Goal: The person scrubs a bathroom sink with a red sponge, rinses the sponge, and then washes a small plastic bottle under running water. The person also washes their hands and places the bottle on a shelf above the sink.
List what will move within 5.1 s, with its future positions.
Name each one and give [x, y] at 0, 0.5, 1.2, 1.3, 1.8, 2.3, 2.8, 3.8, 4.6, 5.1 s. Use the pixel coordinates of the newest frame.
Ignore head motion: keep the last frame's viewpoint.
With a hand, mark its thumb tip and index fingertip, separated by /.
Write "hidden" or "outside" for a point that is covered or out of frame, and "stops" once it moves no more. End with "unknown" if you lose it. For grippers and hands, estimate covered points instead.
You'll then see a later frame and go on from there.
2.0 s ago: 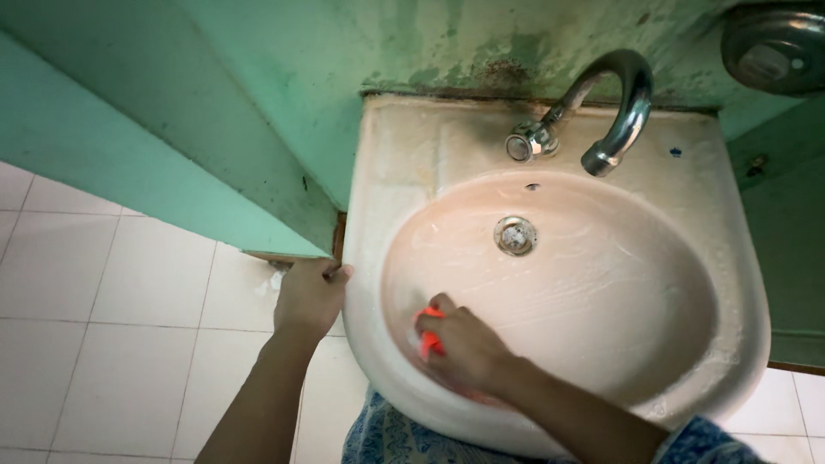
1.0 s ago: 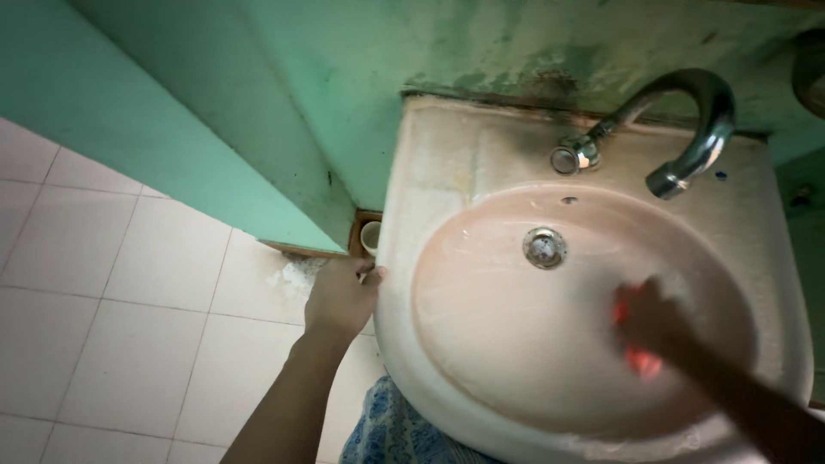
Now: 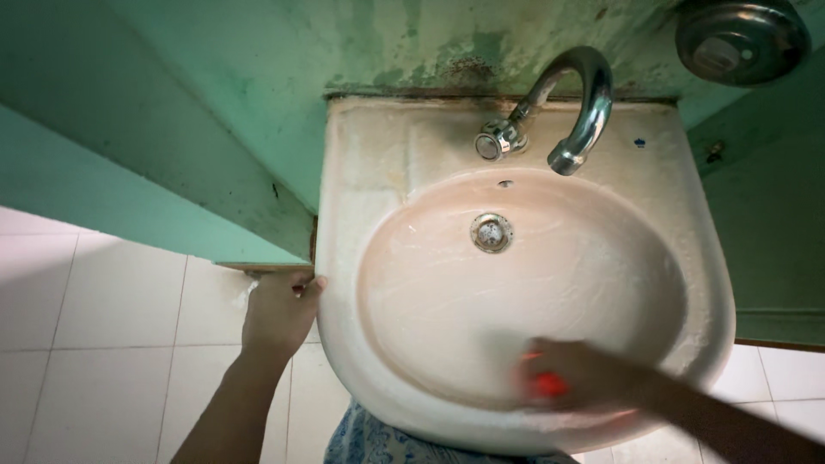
red-orange scrubbing sponge: [544, 380] [561, 390] [347, 246] [340, 218] [333, 159] [419, 103] [332, 214] [636, 237] [592, 277] [576, 286]
chrome tap knob: [495, 142] [495, 142] [495, 142] [495, 142] [495, 142] [495, 142] [495, 142] [495, 142] [496, 123] [495, 135]
left hand: [321, 280]/[313, 281] [310, 284]/[306, 282] [325, 290]/[330, 287] [323, 292]/[324, 288] [318, 282]/[314, 282] [323, 281]/[324, 283] [320, 284]/[315, 281] [362, 243]/[341, 204] [493, 107]/[470, 117] [482, 112]/[489, 137]
right hand: [539, 409]/[545, 396] [574, 427]/[569, 412] [348, 278]/[343, 257] [350, 247]/[343, 228] [345, 178]/[335, 159] [421, 113]/[431, 91] [351, 243]/[337, 223] [610, 215]/[609, 209] [563, 265]/[570, 253] [546, 269]/[558, 249]

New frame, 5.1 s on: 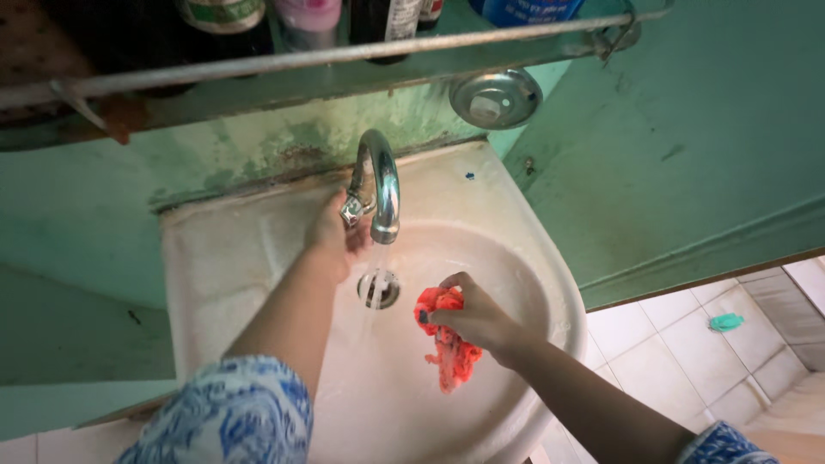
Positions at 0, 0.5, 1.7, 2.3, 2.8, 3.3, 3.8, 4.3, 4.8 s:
red-orange scrubbing sponge: [447, 331] [467, 309] [508, 97] stops
left hand: [341, 188]/[355, 207] [396, 248]/[386, 260] [358, 261]/[372, 264] [373, 240]/[356, 244] [359, 244]/[359, 245] [370, 240]/[363, 236] [408, 247]/[404, 255] [371, 263]/[371, 267] [366, 278]/[370, 275]
right hand: [428, 318]/[438, 294] [448, 290]/[455, 268] [369, 267]/[355, 277] [374, 238]/[350, 260] [380, 251]/[357, 275] [378, 244]/[351, 252] [390, 244]/[369, 257] [379, 273]/[367, 270] [386, 278]/[378, 276]

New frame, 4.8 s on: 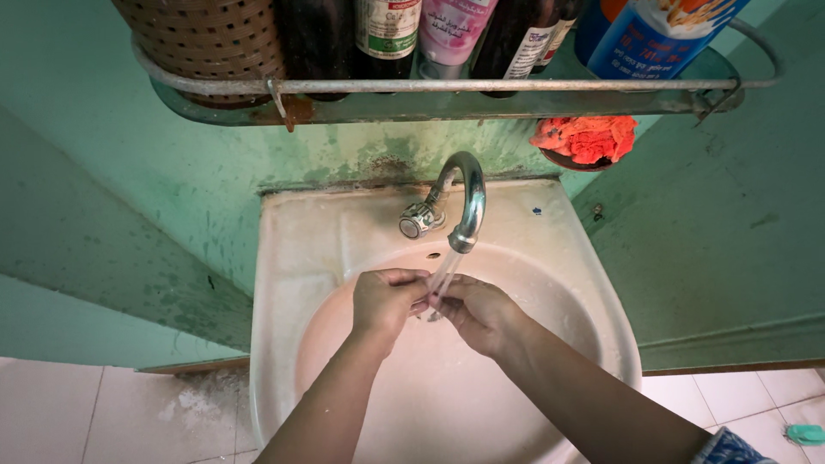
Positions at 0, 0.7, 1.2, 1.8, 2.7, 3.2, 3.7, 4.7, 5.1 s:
small clear plastic bottle: hidden hidden hidden hidden [649, 260] [487, 373] [484, 326] [448, 310] [448, 304]
dark brown bottle cap: hidden hidden hidden hidden [518, 233] [443, 294] [447, 317] [372, 340] [360, 360]
left hand: [426, 281]/[428, 279] [430, 281]/[434, 282] [449, 277]/[455, 277] [439, 298]/[439, 310] [405, 271]/[437, 272] [473, 299]/[456, 293] [460, 273]/[431, 331] [366, 320]/[374, 315] [353, 344]/[361, 337]
right hand: [442, 285]/[435, 282] [451, 282]/[443, 285] [509, 333]/[508, 306] outside [664, 321]/[634, 309] [462, 385]/[480, 309] [477, 349]/[477, 292] [433, 331]/[445, 287] [428, 318]/[441, 274]

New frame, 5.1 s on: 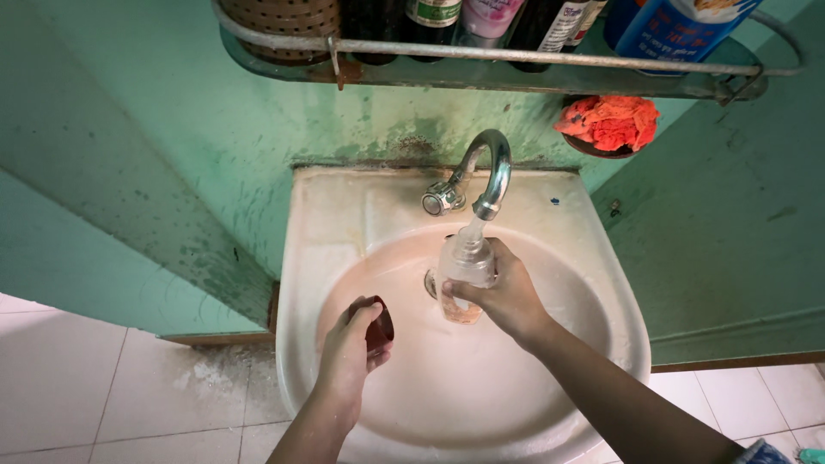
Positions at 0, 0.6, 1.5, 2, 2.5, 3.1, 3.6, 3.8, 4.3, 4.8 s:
small clear plastic bottle: [465, 275] [465, 267] [466, 270] [463, 289] [468, 284] [469, 274] [467, 271] [480, 278] [611, 187] [596, 171]
dark brown bottle cap: [378, 324] [373, 337] [375, 339] [373, 341] [364, 339] [369, 341] [384, 342] [390, 340] [404, 325] [398, 323]
left hand: [373, 306]/[379, 304] [369, 316]/[372, 318] [372, 320]/[375, 325] [369, 321]/[374, 324] [358, 322]/[366, 326] [361, 323]/[369, 327] [380, 323]/[386, 325] [387, 319]/[391, 319] [402, 305]/[406, 310] [397, 303]/[400, 307]
right hand: [446, 285]/[460, 248] [447, 282]/[463, 243] [448, 285]/[461, 247] [446, 284]/[454, 262] [449, 262]/[449, 251] [458, 290]/[469, 246] [454, 291]/[466, 246] [465, 299]/[476, 249] [576, 216]/[642, 127] [579, 217]/[586, 123]

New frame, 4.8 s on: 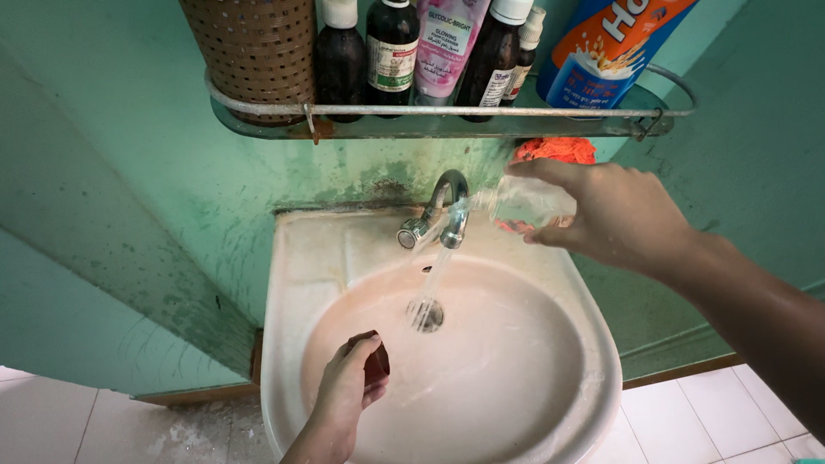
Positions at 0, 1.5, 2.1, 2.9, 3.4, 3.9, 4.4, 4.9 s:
small clear plastic bottle: [528, 206] [519, 231] [437, 310] [433, 308] [433, 308] [448, 353] [480, 294] [520, 298]
dark brown bottle cap: [375, 361] [381, 364] [381, 365] [380, 342] [387, 337] [383, 337] [387, 340] [400, 340]
left hand: [372, 340]/[377, 345] [379, 343]/[382, 349] [379, 344]/[383, 351] [381, 321]/[385, 332] [388, 319]/[393, 329] [383, 318]/[388, 330] [388, 321]/[392, 331] [401, 319]/[405, 329]
right hand: [519, 246]/[516, 168] [517, 270]/[513, 199] [426, 328]/[433, 289] [421, 326]/[435, 289] [420, 323]/[435, 292] [437, 320]/[455, 307] [457, 261]/[463, 251] [498, 269]/[513, 256]

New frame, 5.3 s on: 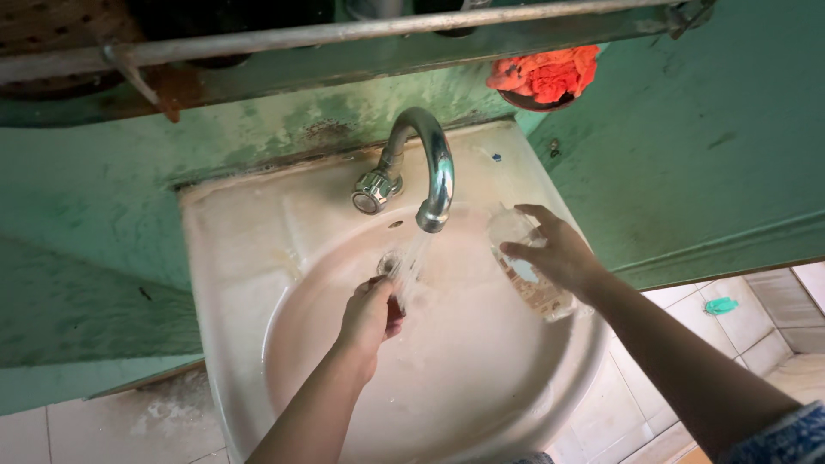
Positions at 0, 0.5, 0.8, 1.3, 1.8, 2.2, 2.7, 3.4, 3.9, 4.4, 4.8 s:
small clear plastic bottle: [530, 264] [542, 250] [539, 207] [465, 288] [408, 296] [411, 306] [407, 312] [402, 312] [414, 320] [341, 297] [339, 293]
dark brown bottle cap: [393, 303] [419, 291] [418, 296] [406, 287] [353, 309] [357, 316] [359, 325] [357, 332] [357, 351] [342, 361] [365, 363]
left hand: [392, 282]/[396, 292] [409, 263]/[421, 274] [402, 266]/[417, 279] [392, 260]/[406, 268] [327, 288]/[356, 304] [335, 297]/[357, 307] [341, 307]/[360, 312] [338, 313]/[358, 320] [336, 331]/[359, 338] [312, 342]/[350, 347] [333, 339]/[369, 350]
right hand: [502, 248]/[521, 205] [513, 230]/[533, 190] [509, 192]/[527, 151] [460, 310]/[464, 259] [400, 320]/[406, 277] [403, 332]/[410, 278] [401, 334]/[408, 279] [393, 333]/[403, 289] [404, 338]/[418, 285] [317, 268]/[340, 241] [309, 250]/[345, 231]

